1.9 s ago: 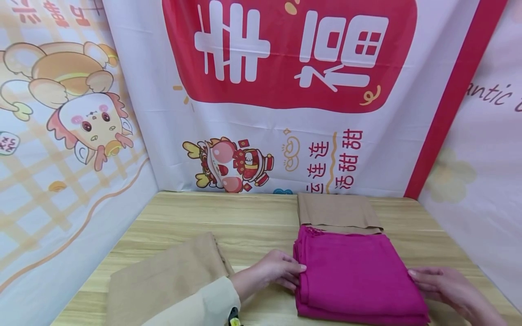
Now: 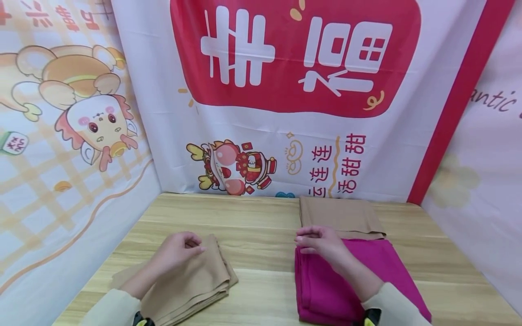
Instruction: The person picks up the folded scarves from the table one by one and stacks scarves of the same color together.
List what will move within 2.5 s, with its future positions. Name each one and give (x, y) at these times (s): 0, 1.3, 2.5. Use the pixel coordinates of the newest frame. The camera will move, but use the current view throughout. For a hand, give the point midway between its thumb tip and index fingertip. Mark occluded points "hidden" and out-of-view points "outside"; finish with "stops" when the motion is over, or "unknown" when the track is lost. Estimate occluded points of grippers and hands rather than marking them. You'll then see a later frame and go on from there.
left hand: (199, 245) (123, 269) (122, 277)
right hand: (292, 235) (220, 252) (214, 264)

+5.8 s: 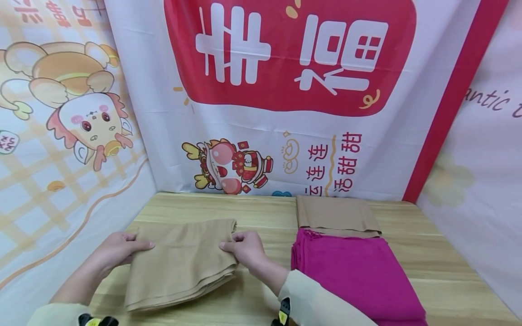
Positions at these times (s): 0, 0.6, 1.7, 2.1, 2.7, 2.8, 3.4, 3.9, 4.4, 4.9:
folded tan scarf: (181, 261) (195, 253) (210, 255) (211, 257) (211, 262) (210, 263) stops
left hand: (149, 246) (164, 237) (178, 236) (177, 238) (180, 243) (178, 244) (180, 246) (179, 248) (179, 248) (175, 245)
right hand: (219, 242) (230, 239) (245, 250) (246, 256) (247, 260) (248, 261) (249, 264) (249, 265) (250, 266) (254, 264)

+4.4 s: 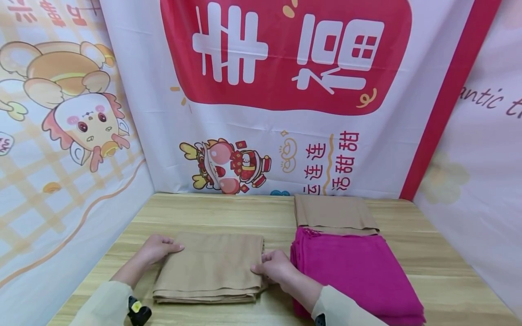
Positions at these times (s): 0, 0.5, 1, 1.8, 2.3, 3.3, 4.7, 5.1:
left hand: (178, 248) (174, 245) (173, 244) (173, 238) (179, 232) (218, 213) (291, 217) (292, 218)
right hand: (250, 265) (253, 263) (255, 261) (258, 256) (262, 250) (302, 222) (376, 213) (374, 221)

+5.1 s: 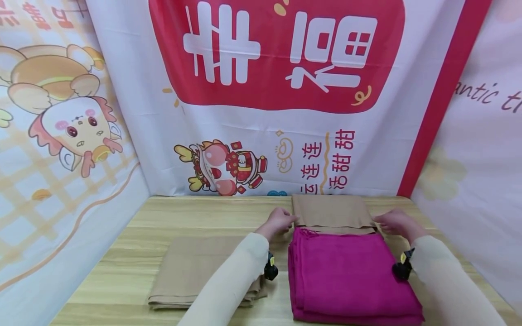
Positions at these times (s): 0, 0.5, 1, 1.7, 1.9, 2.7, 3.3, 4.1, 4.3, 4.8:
left hand: (289, 219) (293, 219) (295, 218) (299, 217) (299, 217) (298, 220) (299, 219) (301, 213) (301, 210) (300, 205)
right hand: (371, 219) (364, 222) (364, 223) (362, 223) (362, 223) (363, 223) (362, 220) (357, 211) (356, 207) (352, 202)

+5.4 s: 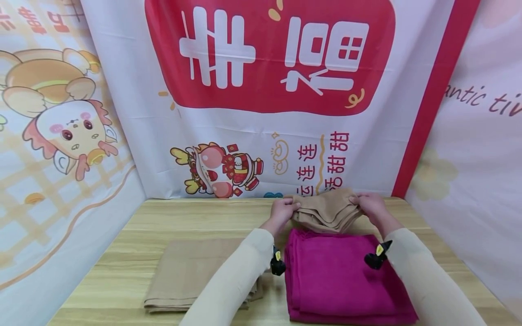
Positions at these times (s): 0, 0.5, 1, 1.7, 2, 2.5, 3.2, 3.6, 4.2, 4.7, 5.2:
folded tan scarf: (325, 211) (324, 210) (321, 208) (315, 205) (313, 205) (304, 206) (294, 208) (285, 211) (271, 214) (259, 216) (247, 220)
left hand: (293, 201) (293, 197) (289, 195) (283, 192) (280, 192) (273, 191) (263, 192) (253, 193) (237, 195) (224, 198) (210, 201)
right hand: (346, 198) (344, 194) (340, 190) (333, 188) (332, 187) (325, 187) (314, 189) (306, 191) (292, 193) (280, 196) (272, 200)

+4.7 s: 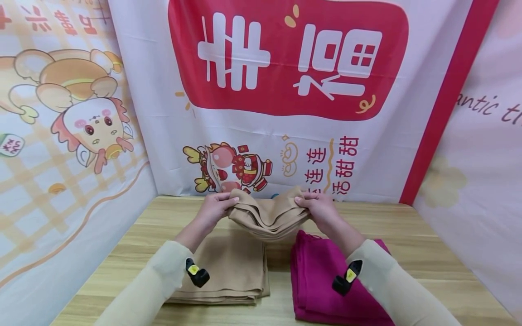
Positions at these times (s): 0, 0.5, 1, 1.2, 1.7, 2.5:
folded tan scarf: (268, 216) (257, 219) (247, 222) (243, 223) (232, 229) (220, 237)
left hand: (235, 196) (222, 199) (211, 202) (206, 203) (195, 207) (181, 216)
right hand: (290, 197) (282, 200) (275, 202) (271, 204) (259, 211) (248, 219)

